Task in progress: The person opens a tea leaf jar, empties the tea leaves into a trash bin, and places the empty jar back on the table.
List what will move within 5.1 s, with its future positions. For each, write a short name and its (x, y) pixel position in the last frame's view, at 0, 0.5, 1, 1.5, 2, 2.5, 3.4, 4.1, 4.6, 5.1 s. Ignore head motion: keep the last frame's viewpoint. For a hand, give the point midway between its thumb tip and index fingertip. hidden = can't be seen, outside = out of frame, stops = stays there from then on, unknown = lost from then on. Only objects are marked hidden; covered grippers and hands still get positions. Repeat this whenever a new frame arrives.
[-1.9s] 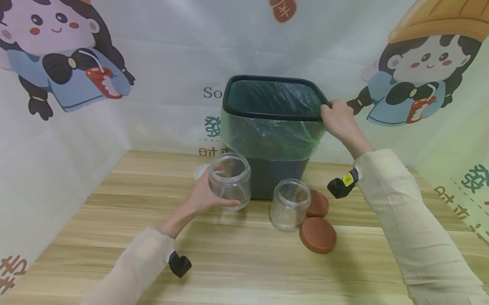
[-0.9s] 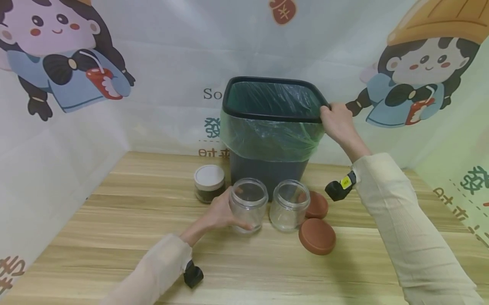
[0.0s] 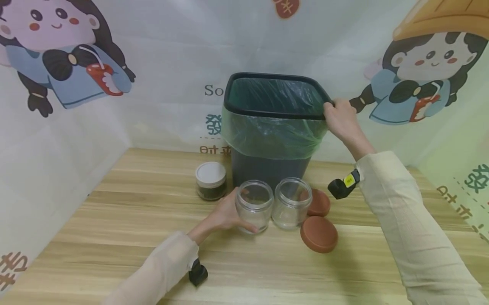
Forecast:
short glass tea jar: (212, 187) (212, 187) (212, 187) (212, 187) (212, 187) (212, 187) (211, 188) (213, 206) (219, 228) (229, 245)
white jar lid: (210, 173) (210, 173) (210, 173) (210, 173) (210, 173) (210, 173) (209, 173) (212, 191) (218, 212) (228, 230)
left hand: (246, 207) (246, 208) (245, 206) (225, 194) (200, 176) (200, 177) (206, 175) (207, 191) (212, 211) (221, 225)
right hand: (319, 112) (319, 112) (317, 110) (322, 119) (312, 156) (305, 187) (284, 223) (264, 226) (258, 227) (252, 232)

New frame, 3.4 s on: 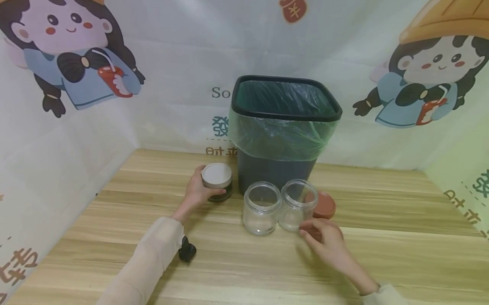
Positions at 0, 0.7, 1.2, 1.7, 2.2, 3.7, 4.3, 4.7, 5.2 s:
short glass tea jar: (218, 188) (220, 206) (226, 228) (236, 244) (252, 255) (267, 257) stops
white jar lid: (216, 174) (219, 191) (225, 212) (235, 228) (251, 238) (269, 243) (269, 239) stops
left hand: (212, 176) (213, 192) (218, 211) (227, 225) (241, 235) (263, 243) (263, 239) stops
right hand: (289, 224) (269, 227) (263, 227) (258, 233) (256, 234) (257, 237) (257, 232) stops

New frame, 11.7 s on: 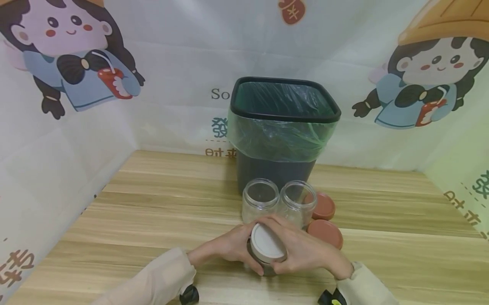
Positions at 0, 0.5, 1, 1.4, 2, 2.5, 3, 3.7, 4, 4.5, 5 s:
short glass tea jar: (267, 259) (266, 260) (264, 259) (266, 258) (268, 251) (269, 251) (269, 250) (270, 251) (268, 250) (251, 242) (222, 194)
white jar lid: (268, 241) (268, 243) (266, 241) (269, 237) (306, 247) (312, 268) (312, 258) (312, 249) stops
reddish-brown jar lid: (326, 234) (326, 234) (326, 234) (326, 234) (326, 234) (326, 234) (330, 227) (335, 224) stops
left hand: (260, 241) (260, 240) (260, 240) (260, 239) (260, 243) (261, 244) (260, 244) (261, 244) (261, 243) (247, 234) (221, 191)
right hand: (257, 235) (253, 237) (252, 236) (257, 231) (288, 235) (297, 258) (298, 250) (298, 244) (296, 242) (299, 226) (316, 184)

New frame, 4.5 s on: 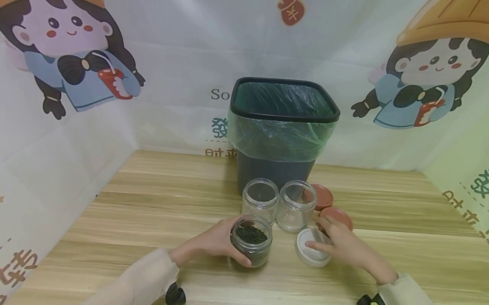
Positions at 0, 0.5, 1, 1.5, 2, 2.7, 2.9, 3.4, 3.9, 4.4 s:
short glass tea jar: (251, 241) (222, 194) (203, 148) (206, 101) (225, 66) (244, 66) (247, 65) (253, 63) stops
left hand: (247, 233) (221, 190) (203, 147) (203, 105) (222, 74) (238, 70) (239, 66) (241, 58) (247, 56) (251, 53)
right hand: (299, 226) (316, 183) (328, 127) (318, 104) (311, 111) (314, 112) stops

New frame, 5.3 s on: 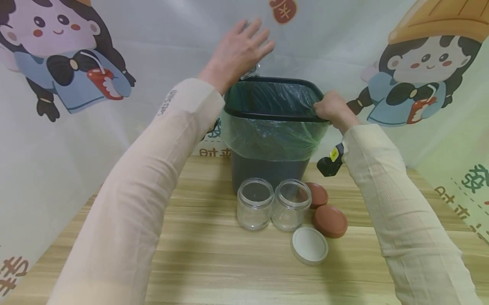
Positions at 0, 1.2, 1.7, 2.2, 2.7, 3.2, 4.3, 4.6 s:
short glass tea jar: (250, 61) (256, 57) (262, 64) (253, 66) (257, 68) (253, 71) (213, 61) (194, 74)
left hand: (250, 53) (258, 63) (253, 67) (246, 73) (252, 71) (252, 65) (210, 68) (195, 79)

